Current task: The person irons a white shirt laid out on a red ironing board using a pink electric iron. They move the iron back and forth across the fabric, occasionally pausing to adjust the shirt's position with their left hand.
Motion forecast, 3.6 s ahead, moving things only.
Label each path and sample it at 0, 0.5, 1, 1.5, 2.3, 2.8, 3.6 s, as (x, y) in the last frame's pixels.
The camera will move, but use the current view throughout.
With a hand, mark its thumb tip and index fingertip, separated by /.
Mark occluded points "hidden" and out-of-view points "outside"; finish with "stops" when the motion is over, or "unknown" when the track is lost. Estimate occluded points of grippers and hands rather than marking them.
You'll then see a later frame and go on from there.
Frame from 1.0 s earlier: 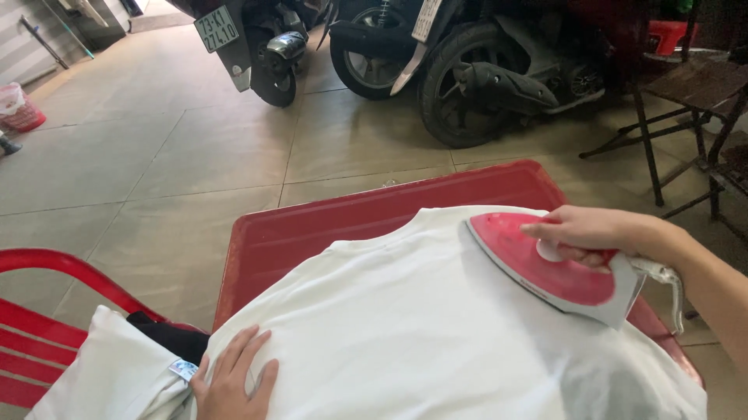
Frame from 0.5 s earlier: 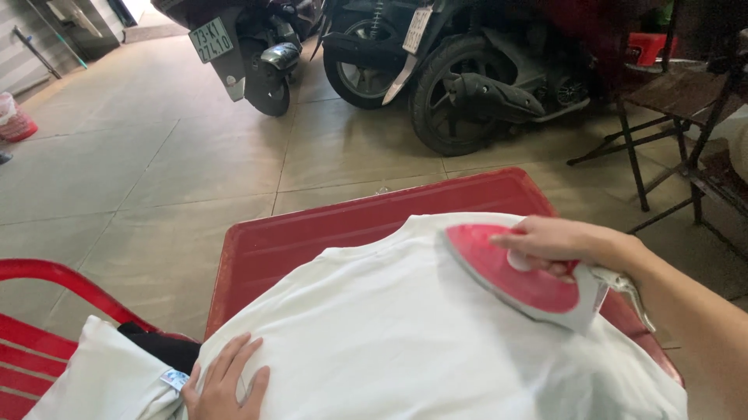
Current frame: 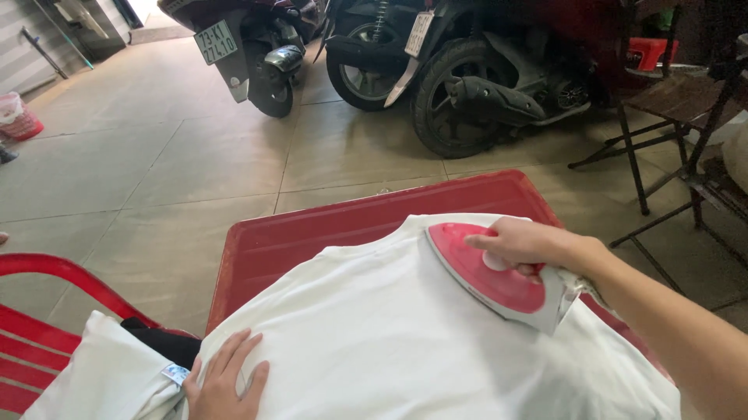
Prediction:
pink and white electric iron: (499, 274) (481, 272) (473, 287) stops
right hand: (465, 242)/(504, 255) (447, 241)/(491, 252) (441, 252)/(478, 270) (441, 251)/(470, 270) (446, 246)/(485, 263) stops

